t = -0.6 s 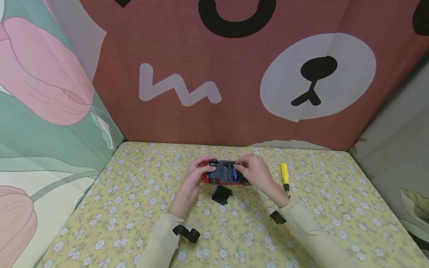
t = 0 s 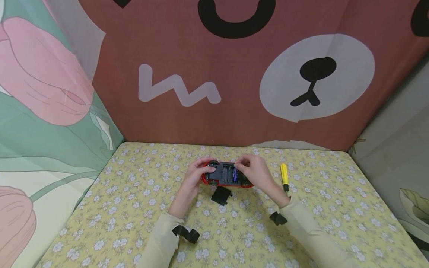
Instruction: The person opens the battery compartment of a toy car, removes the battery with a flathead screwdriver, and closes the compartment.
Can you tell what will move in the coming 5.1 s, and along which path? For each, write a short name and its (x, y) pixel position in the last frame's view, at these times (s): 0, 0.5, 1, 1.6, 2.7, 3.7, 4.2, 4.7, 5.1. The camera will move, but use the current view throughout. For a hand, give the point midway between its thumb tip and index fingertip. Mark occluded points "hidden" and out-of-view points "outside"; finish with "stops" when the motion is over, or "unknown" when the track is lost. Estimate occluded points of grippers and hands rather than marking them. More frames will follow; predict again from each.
blue battery: (235, 175) (234, 174) (235, 171) (241, 166) (254, 160) (265, 161) (267, 165) (267, 169) (267, 173)
right hand: (237, 166) (236, 166) (237, 162) (241, 156) (256, 150) (266, 152) (269, 156) (269, 160) (268, 164)

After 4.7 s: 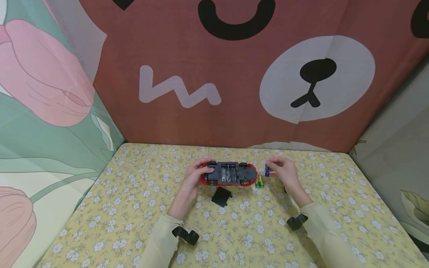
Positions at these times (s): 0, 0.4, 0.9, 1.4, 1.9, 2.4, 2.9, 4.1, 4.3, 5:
blue battery: (267, 170) (267, 174) (266, 179) (266, 181) (264, 181) (263, 182) (262, 181) hidden hidden (260, 181)
right hand: (269, 161) (268, 165) (267, 170) (266, 174) (266, 176) (266, 178) (266, 177) (255, 174) (245, 181) (224, 192)

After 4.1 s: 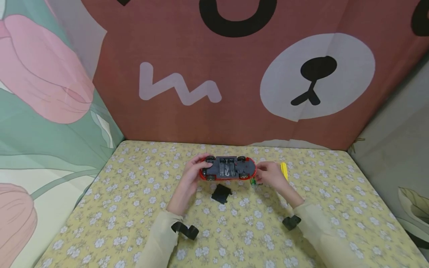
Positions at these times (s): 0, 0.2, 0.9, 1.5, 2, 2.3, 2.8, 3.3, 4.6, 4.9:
red toy car: (227, 168) (226, 168) (223, 166) (219, 162) (218, 162) (219, 164) (224, 166) (225, 167) stops
black battery cover: (221, 194) (221, 194) (221, 194) (221, 193) (225, 185) (230, 172) (241, 158) (241, 158) (230, 166) (231, 166)
left hand: (213, 159) (212, 158) (209, 157) (204, 155) (204, 155) (206, 157) (211, 159) (212, 159) stops
right hand: (254, 171) (245, 179) (224, 190) (227, 195) (227, 185) (234, 168) (251, 145) (246, 153) (232, 159) (233, 160)

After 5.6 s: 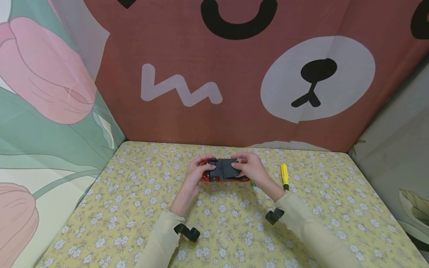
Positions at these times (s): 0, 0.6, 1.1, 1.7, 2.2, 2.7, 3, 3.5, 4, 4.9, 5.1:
red toy car: (227, 170) (228, 170) (227, 169) (229, 166) (228, 166) (228, 166) (227, 165) (224, 164) (222, 164) stops
left hand: (216, 162) (218, 162) (217, 160) (215, 159) (214, 159) (214, 159) (213, 159) (208, 154) (214, 153) (217, 155) (219, 155)
right hand: (233, 162) (233, 163) (236, 156) (244, 158) (241, 160) (241, 159) (241, 158) (236, 163) (233, 165) (233, 153) (231, 154)

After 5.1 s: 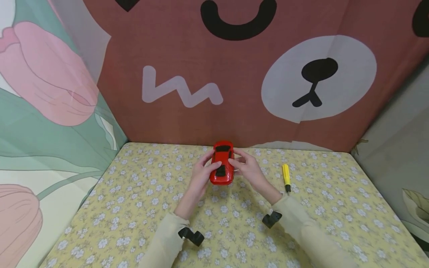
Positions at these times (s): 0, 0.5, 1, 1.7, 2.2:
red toy car: (223, 162) (224, 164) (223, 167) (223, 172) (222, 175)
left hand: (220, 156) (222, 157) (222, 161) (222, 165) (221, 168)
right hand: (232, 155) (232, 156) (232, 160) (233, 165) (231, 168)

